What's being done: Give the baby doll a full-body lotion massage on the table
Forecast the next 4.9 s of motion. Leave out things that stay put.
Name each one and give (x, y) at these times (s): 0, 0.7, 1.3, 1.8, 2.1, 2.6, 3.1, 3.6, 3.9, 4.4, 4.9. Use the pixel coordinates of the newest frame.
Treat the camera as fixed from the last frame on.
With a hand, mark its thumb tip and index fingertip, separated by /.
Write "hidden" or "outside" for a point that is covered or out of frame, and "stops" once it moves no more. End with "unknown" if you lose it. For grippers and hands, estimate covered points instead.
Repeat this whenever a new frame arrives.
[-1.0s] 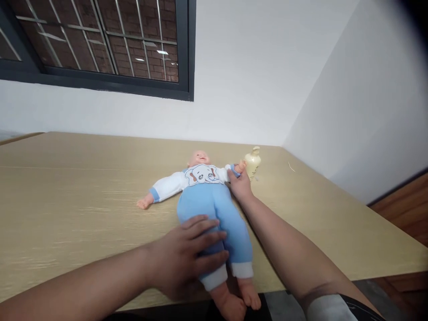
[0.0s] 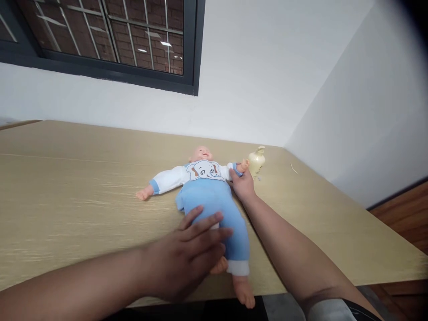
baby doll in blue and white outfit: (205, 188) (207, 177) (211, 181) (210, 183) (209, 184) (211, 183) (209, 185) (207, 186) stops
left hand: (206, 264)/(223, 254) (191, 206)/(200, 196) (198, 254)/(216, 244) (192, 255)/(211, 242) (192, 235)/(206, 223) (198, 237)/(206, 216) (193, 204)/(194, 188) (192, 203)/(202, 196) (193, 203)/(197, 201) (188, 202)/(181, 206) (192, 204)/(187, 203)

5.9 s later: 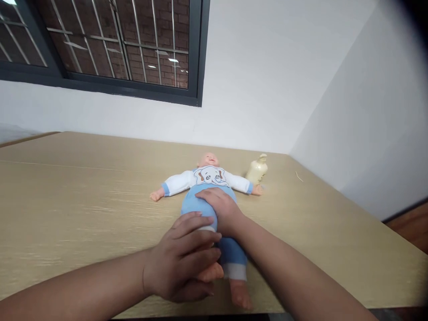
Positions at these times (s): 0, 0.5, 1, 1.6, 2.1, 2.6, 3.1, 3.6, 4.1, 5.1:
left hand: (210, 299)/(220, 254) (198, 248)/(209, 231) (197, 211)/(202, 198) (219, 309)/(224, 285) (199, 222)/(208, 210) (210, 269)/(218, 259) (210, 289)/(209, 289) (205, 232)/(208, 226) (204, 297)/(204, 301) (210, 262)/(214, 261)
right hand: (200, 223)/(194, 198) (219, 191)/(219, 174) (216, 195)/(217, 175) unknown

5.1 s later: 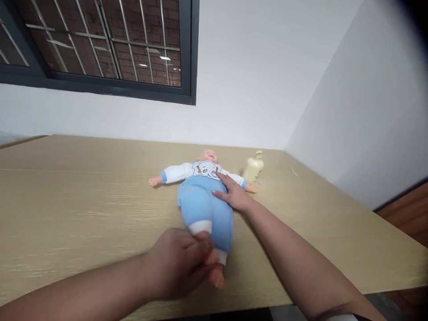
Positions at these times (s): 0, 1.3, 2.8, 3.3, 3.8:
left hand: (210, 261)/(213, 260) (221, 297)/(227, 300) (199, 228)/(209, 215) (206, 253)/(215, 243) (204, 275)/(213, 263)

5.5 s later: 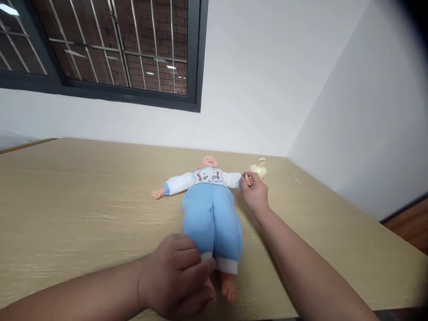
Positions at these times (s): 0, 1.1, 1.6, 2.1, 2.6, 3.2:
baby doll in blue and white outfit: (209, 192) (199, 194) (195, 196) (184, 207) (187, 211) (195, 205)
right hand: (244, 179)/(244, 175) (211, 214)/(210, 186) (200, 236)/(183, 220) (192, 260)/(178, 245) (176, 270)/(160, 264) (205, 223)/(192, 203)

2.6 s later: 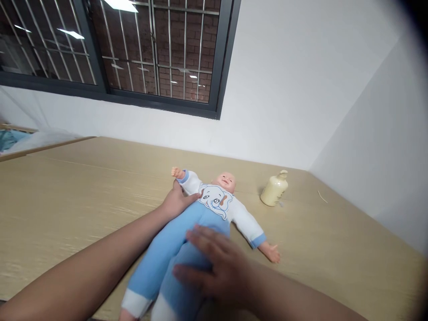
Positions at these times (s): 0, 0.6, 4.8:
baby doll in blue and white outfit: (205, 217) (212, 211) (217, 215)
left hand: (200, 194)/(186, 179) (208, 196)/(197, 179) (209, 200)/(190, 178)
right hand: (192, 276)/(179, 266) (222, 231)/(211, 210) (183, 299)/(180, 292)

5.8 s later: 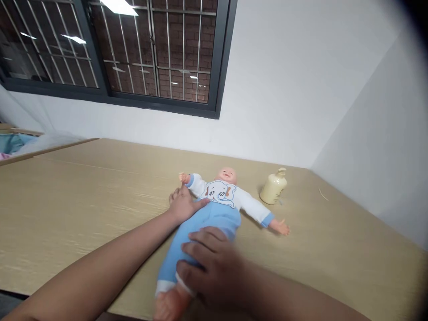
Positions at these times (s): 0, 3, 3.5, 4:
right hand: (187, 278)/(184, 268) (218, 225)/(207, 220) (210, 249)/(199, 236) (198, 283)/(196, 264)

